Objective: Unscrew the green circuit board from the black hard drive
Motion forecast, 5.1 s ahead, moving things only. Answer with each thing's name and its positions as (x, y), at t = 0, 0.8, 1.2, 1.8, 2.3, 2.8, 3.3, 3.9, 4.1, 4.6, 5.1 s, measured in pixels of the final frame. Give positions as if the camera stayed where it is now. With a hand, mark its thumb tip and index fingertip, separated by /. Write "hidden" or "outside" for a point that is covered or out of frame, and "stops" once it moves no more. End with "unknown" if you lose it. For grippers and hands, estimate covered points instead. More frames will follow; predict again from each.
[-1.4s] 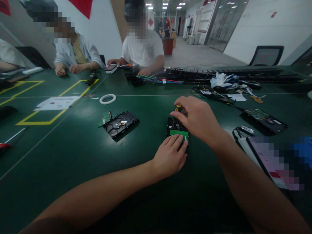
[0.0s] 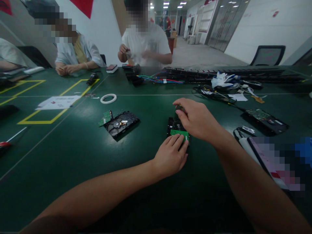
right hand: (179, 111)/(173, 106) (170, 116)/(173, 109) (175, 116)/(170, 112) (173, 117)/(172, 112) (174, 116)/(171, 106) (174, 109)/(170, 103) (179, 111)/(173, 106) (177, 108)/(176, 107) (179, 109)/(174, 106) (175, 109)/(179, 108) (176, 110)/(177, 108)

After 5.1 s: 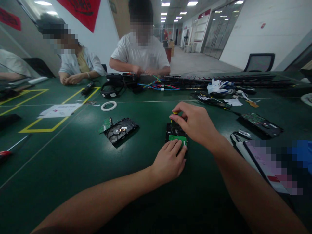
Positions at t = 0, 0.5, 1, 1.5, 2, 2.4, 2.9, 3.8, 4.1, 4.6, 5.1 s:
right hand: (173, 116)/(174, 114) (172, 116)/(176, 115) (176, 116)/(170, 113) (175, 117)/(169, 111) (172, 118)/(168, 111) (170, 117)/(168, 113) (175, 118)/(167, 113) (173, 118)/(168, 114) (170, 119)/(172, 116) (173, 117)/(167, 113) (170, 119)/(173, 115)

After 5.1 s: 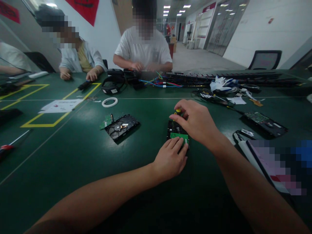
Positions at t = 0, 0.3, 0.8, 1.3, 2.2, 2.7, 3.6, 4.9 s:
right hand: (173, 116)/(176, 112) (174, 114)/(178, 112) (178, 114)/(169, 108) (174, 115)/(180, 113) (179, 113)/(175, 109) (175, 114)/(180, 112) (176, 114)/(177, 112) (178, 112)/(174, 110)

